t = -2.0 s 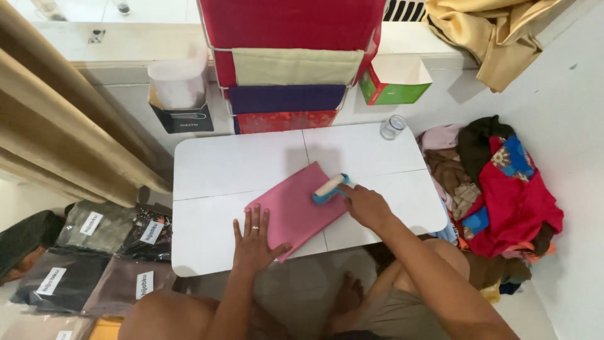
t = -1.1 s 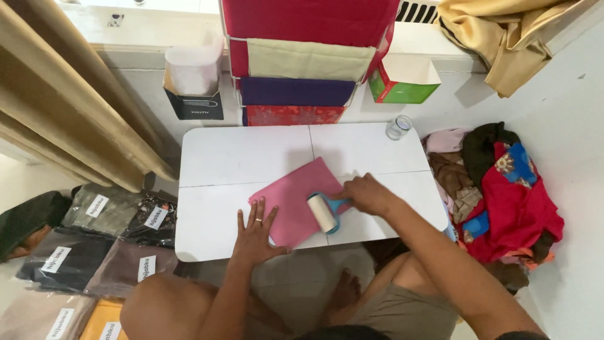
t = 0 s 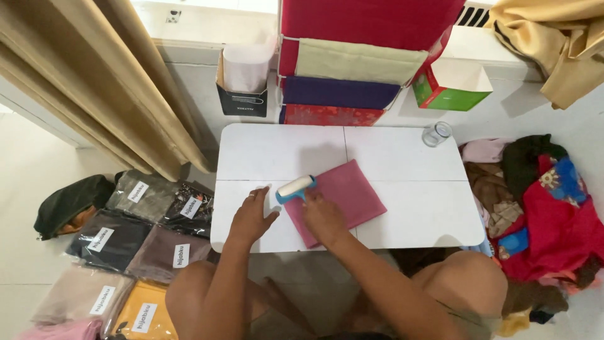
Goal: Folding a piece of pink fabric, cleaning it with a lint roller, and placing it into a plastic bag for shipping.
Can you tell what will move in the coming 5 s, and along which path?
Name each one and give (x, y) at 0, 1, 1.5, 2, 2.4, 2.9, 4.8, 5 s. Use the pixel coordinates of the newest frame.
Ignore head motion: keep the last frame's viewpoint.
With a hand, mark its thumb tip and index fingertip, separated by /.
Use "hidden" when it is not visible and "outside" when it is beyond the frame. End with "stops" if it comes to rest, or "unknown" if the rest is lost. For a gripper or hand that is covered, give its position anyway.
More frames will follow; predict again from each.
blue lint roller: (296, 190) (290, 202) (325, 182) (374, 159) (482, 61) (475, 88) (475, 65) (433, 113)
left hand: (276, 214)/(267, 189) (280, 201)/(272, 186) (299, 217)/(299, 201) (295, 200)/(298, 195) (304, 198)/(301, 169) (327, 200)/(333, 193) unknown
right hand: (304, 208)/(306, 195) (311, 193)/(296, 189) (348, 171)/(329, 170) (399, 166)/(387, 150) (494, 79)/(506, 67) (366, 207)/(337, 166) (484, 93)/(495, 69) (448, 139)/(456, 119)

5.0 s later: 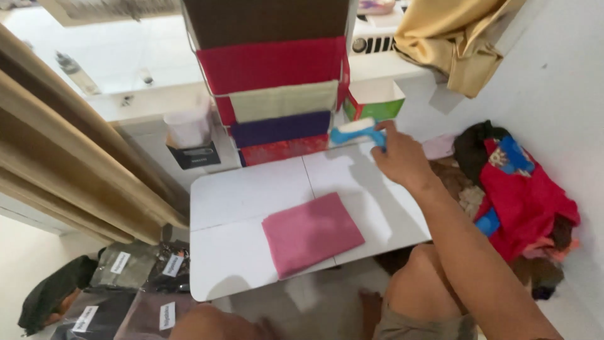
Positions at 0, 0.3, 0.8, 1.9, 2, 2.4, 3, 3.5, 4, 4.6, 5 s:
blue lint roller: (358, 131) (340, 234) (336, 218) (352, 228) (353, 227) (304, 250) (332, 205) (285, 224) (303, 220) (347, 149) (366, 91)
left hand: outside (288, 245)/(288, 232) (279, 260)/(277, 233) (291, 271)/(285, 234) (291, 270)/(284, 234) (269, 242)/(276, 229) (266, 249)/(274, 235) (257, 238)/(256, 220) (279, 242)/(277, 224) (273, 246)/(275, 220) (294, 232)/(298, 218)
right hand: (376, 150)/(378, 132) (352, 238)/(351, 221) (350, 221)/(348, 213) (377, 220)/(361, 220) (380, 220)/(362, 219) (322, 248)/(313, 240) (354, 195)/(338, 197) (306, 214)/(294, 216) (326, 214)/(311, 212) (376, 161)/(368, 141) (381, 96)/(386, 84)

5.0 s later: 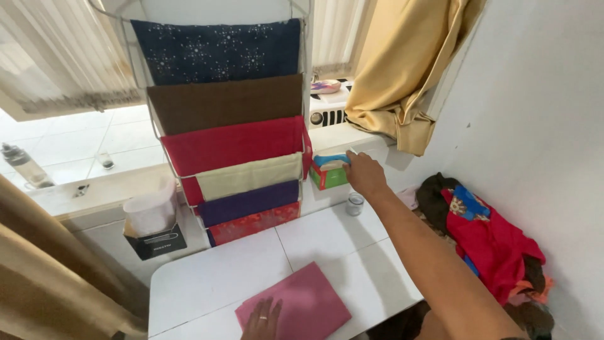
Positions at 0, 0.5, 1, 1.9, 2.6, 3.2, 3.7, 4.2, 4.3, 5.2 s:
folded pink fabric: (296, 308) (293, 321) (291, 319) (288, 315) (281, 318) (292, 306) stops
blue lint roller: (331, 161) (344, 174) (344, 174) (344, 174) (344, 174) (344, 174) (321, 190) (281, 270) (288, 279) (310, 292)
left hand: (276, 316)/(279, 298) outside/(275, 312) (301, 307)/(291, 283) (251, 287)/(246, 280) outside/(275, 308) (299, 328)/(281, 298) (299, 331)/(268, 294) outside/(268, 305) stops
right hand: (345, 164)/(347, 153) (296, 307)/(292, 272) (318, 292)/(332, 276) (275, 309)/(277, 297) (283, 318)/(284, 295) (331, 168)/(348, 153) (341, 211)/(340, 191) (302, 276)/(292, 265) (305, 277)/(299, 272) (334, 287)/(318, 286)

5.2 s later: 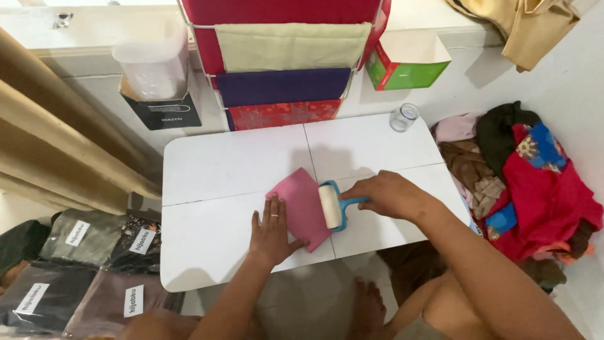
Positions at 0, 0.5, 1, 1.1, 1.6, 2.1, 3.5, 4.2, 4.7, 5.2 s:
folded pink fabric: (304, 209) (304, 209) (304, 209) (304, 209) (304, 209) (304, 209) (318, 221) (297, 211) stops
blue lint roller: (333, 205) (315, 224) (307, 222) (297, 206) (281, 190) (298, 187) (420, 64) (420, 64) (420, 64) (416, 22)
left hand: (307, 242)/(283, 203) (272, 224)/(276, 200) (258, 217)/(267, 198) (257, 218)/(263, 197) (253, 217)/(256, 196) (253, 211)/(254, 193) (308, 206)/(311, 191) (316, 264)/(316, 237) (311, 231)/(290, 206) (321, 238)/(282, 204)
right hand: (360, 205)/(342, 199) (340, 211)/(322, 214) (325, 237)/(322, 226) (310, 222)/(311, 221) (296, 189)/(298, 198) (316, 190)/(311, 188) (327, 211)/(292, 172) (335, 228)/(313, 226) (340, 122)/(346, 108) (435, 55)/(445, 23)

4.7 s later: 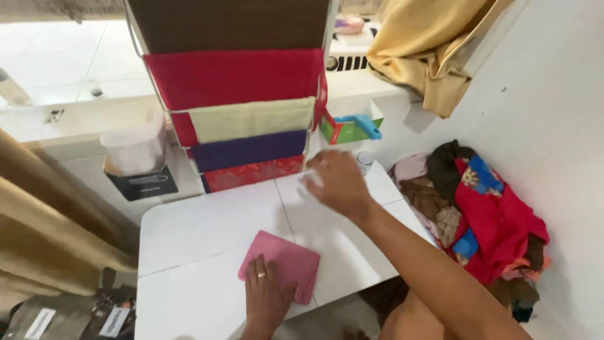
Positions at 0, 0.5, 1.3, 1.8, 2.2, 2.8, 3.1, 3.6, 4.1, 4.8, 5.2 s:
blue lint roller: (359, 124) (348, 99) (293, 234) (297, 261) (269, 246) (270, 245) (289, 256) (305, 259) (296, 271) (257, 263) (260, 241)
left hand: (293, 284)/(270, 262) (303, 290)/(261, 261) (293, 297)/(288, 288) (285, 292)/(252, 266) (301, 304)/(250, 270) (299, 303)/(250, 269) (299, 303)/(250, 269) (298, 303)/(250, 270) (273, 321)/(250, 272) (228, 294)/(218, 268) (227, 283)/(218, 255)
right hand: (303, 178)/(307, 166) (367, 120)/(369, 98) (314, 229)/(307, 220) (314, 254)/(306, 244) (294, 248)/(279, 238) (292, 248)/(276, 235) (311, 256)/(294, 245) (326, 239)/(312, 244) (321, 249)/(307, 257) (276, 257)/(268, 256) (281, 229)/(268, 225)

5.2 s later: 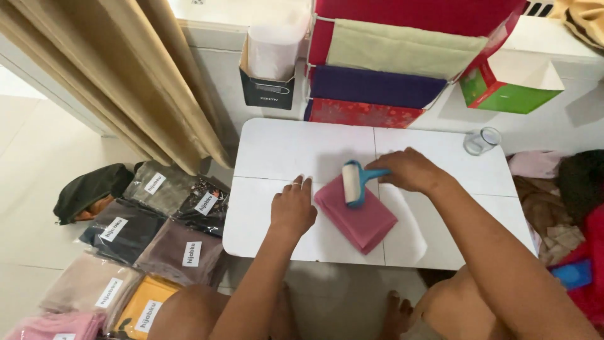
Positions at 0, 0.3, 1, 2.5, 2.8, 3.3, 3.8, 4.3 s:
blue lint roller: (355, 182) (339, 175) (522, 75) (537, 91) stops
clear plastic bag: hidden hidden hidden (269, 51) (265, 47) (336, 83) (375, 115) (353, 140)
left hand: (310, 208)/(308, 181) (318, 203)/(314, 180) (362, 242)/(391, 222) (367, 212)/(372, 203) (383, 200)/(378, 185) (350, 163)/(309, 103) (348, 144)/(360, 126) (298, 147)/(306, 133)
right hand: (380, 178)/(366, 169) (367, 178)/(353, 165) (535, 86)/(544, 78) (262, 44)/(268, 37) (257, 18)/(263, 14) (324, 172)/(329, 161) (417, 160)/(481, 119) (402, 169)/(397, 164)

